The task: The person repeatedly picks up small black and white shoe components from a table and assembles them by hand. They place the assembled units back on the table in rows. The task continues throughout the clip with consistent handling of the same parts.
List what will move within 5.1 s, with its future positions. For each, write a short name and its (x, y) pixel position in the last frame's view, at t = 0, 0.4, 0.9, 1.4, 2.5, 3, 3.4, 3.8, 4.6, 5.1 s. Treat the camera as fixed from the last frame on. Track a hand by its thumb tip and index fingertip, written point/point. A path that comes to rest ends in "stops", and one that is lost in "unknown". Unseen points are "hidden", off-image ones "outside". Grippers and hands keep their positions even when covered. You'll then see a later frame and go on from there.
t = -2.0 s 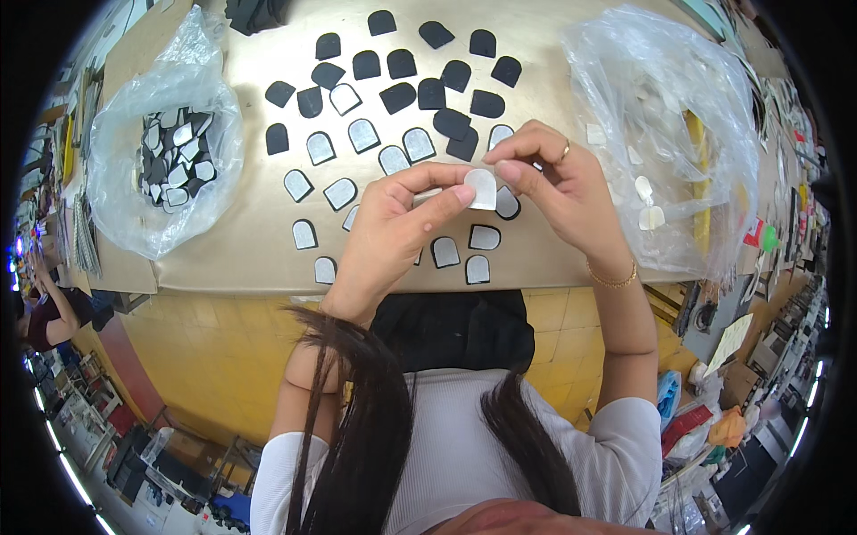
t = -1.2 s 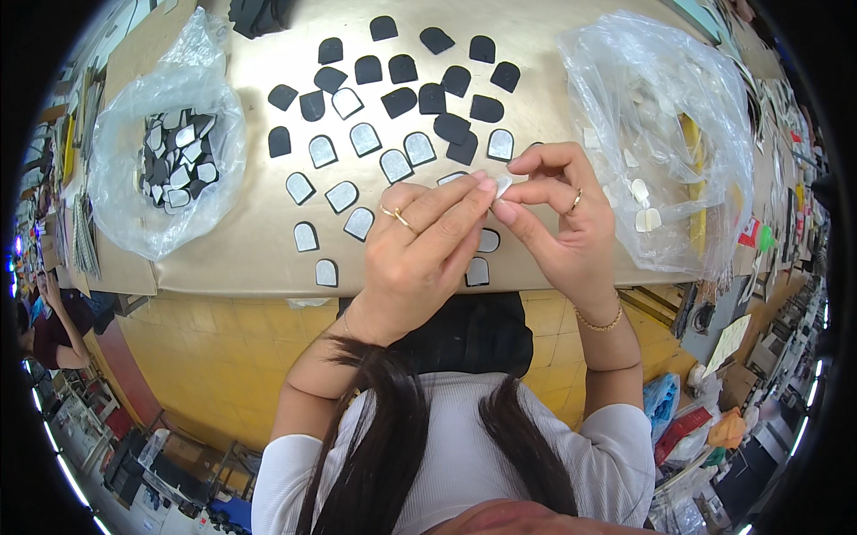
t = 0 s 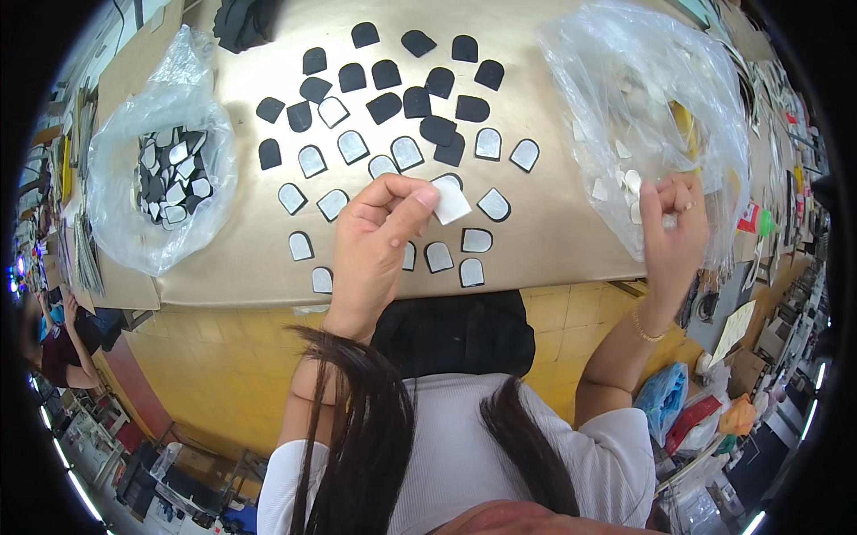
white arch-shaped insert: (450, 202) (494, 250) (484, 111) (474, 113) stops
white arch-shaped insert: hidden hidden hidden hidden (513, 84) (421, 191) (420, 209) (420, 207) (443, 255) (476, 240)
left hand: (427, 191)/(433, 194) (476, 218)/(478, 238) (452, 180)/(453, 144) (458, 173)/(463, 135) (466, 132)/(465, 94) (375, 125)/(409, 91) (375, 157)/(409, 121) (382, 175)/(407, 136) (430, 268)/(431, 247) (387, 240)/(386, 210)
right hand: (633, 201)/(645, 192) (508, 242)/(504, 208) (489, 104)/(494, 107) (474, 107)/(489, 105) (491, 89)/(506, 78) (445, 203)/(423, 170) (452, 222)/(420, 199) (445, 224)/(415, 211) (449, 253)/(453, 247) (474, 243)/(486, 235)

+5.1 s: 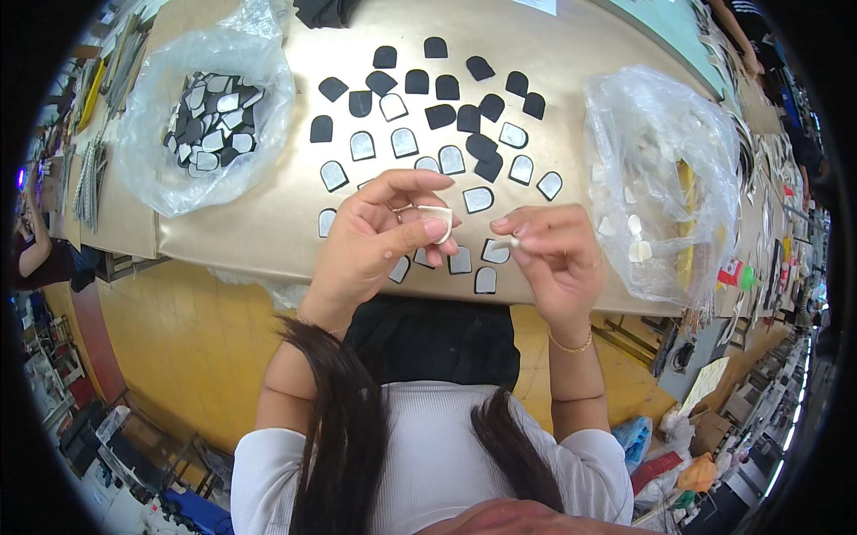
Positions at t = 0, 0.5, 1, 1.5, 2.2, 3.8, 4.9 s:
white arch-shaped insert: (510, 242) (538, 163) (528, 150) (541, 166) (466, 223) (454, 222) hidden
black arch-shaped piece: (481, 147) (481, 147) (465, 129) (447, 110) (447, 223) (453, 221) hidden
left hand: (436, 225)/(438, 200) (453, 197)/(448, 188) (494, 172)/(470, 151) (442, 139)/(448, 120) (414, 256)/(438, 241) (423, 266)/(446, 237) (470, 244)/(467, 207)
right hand: (506, 246)/(523, 237) (528, 163)/(537, 149) (530, 150)/(527, 137) (545, 164)/(545, 160) (472, 214)/(476, 215) (465, 227)/(460, 207) (491, 161)/(492, 158)

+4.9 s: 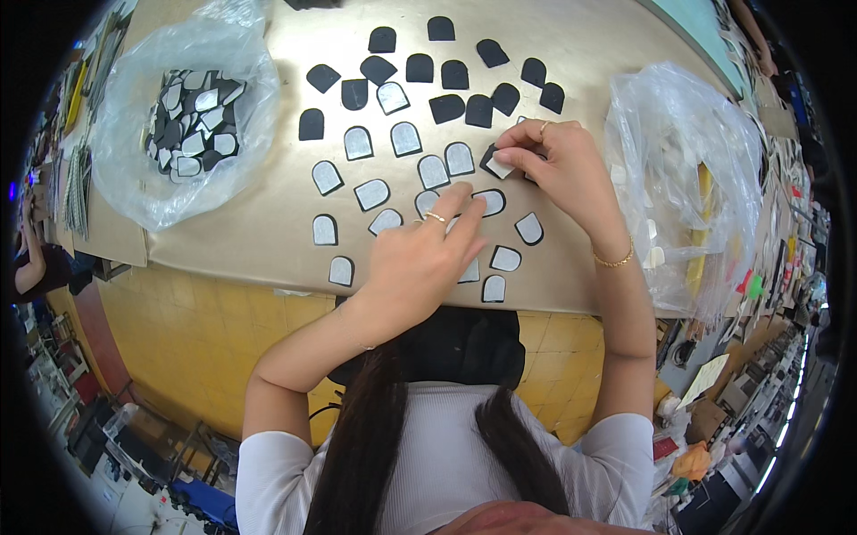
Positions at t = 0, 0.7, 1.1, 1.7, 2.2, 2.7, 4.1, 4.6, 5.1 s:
left hand: (478, 243)/(476, 204) (485, 218)/(492, 175) (465, 219)/(493, 172) (465, 218)/(494, 171) (459, 206)/(479, 155) (474, 176)/(473, 141) (462, 170)/(470, 127) (464, 163)/(469, 133) (462, 215)/(460, 189)
right hand: (502, 152)/(503, 148) (492, 150)/(501, 146) (508, 144)/(509, 130) (504, 149)/(506, 143) (486, 101)/(487, 99) (475, 102)/(479, 106) (469, 108)/(480, 97) (507, 111)/(513, 101) (502, 192)/(508, 174)

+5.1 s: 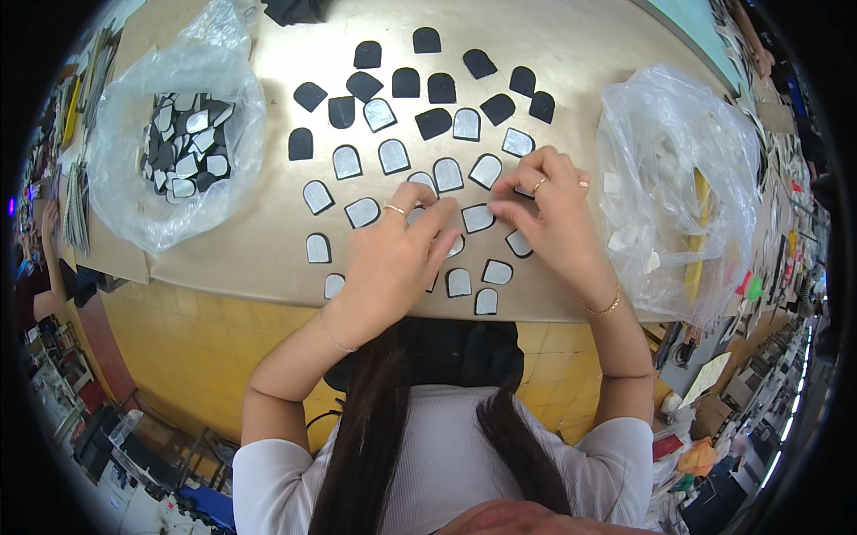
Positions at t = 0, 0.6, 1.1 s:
left hand: (453, 235)/(451, 209) (474, 235)/(476, 198) (472, 236)/(476, 197)
right hand: (494, 210)/(499, 191) (493, 172)/(502, 158) (494, 174)/(502, 160)

